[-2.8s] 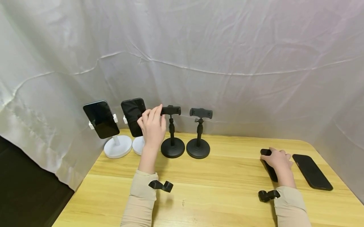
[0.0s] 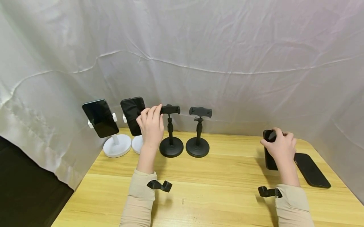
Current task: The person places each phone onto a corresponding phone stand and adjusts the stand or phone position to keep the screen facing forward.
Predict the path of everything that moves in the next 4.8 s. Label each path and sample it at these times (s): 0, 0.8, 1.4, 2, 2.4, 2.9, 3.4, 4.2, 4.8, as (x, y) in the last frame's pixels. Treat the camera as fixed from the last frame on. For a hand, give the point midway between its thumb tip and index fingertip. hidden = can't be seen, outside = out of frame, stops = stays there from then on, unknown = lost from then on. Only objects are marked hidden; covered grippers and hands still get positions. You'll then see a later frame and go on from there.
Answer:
black smartphone: (272, 150) (270, 146) (263, 144) (256, 143) (250, 143) (244, 144) (237, 146) (225, 149) (218, 152)
right hand: (268, 133) (267, 130) (261, 128) (253, 127) (247, 128) (239, 130) (232, 132) (220, 137) (212, 142)

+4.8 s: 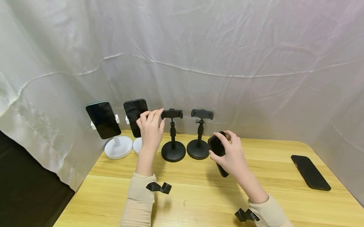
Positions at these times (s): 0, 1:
black smartphone: (220, 153) (210, 157)
right hand: (213, 143) (203, 147)

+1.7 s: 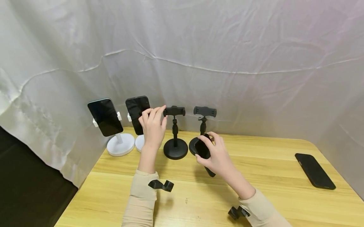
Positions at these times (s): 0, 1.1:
black smartphone: (205, 155) (194, 148)
right hand: (199, 146) (187, 140)

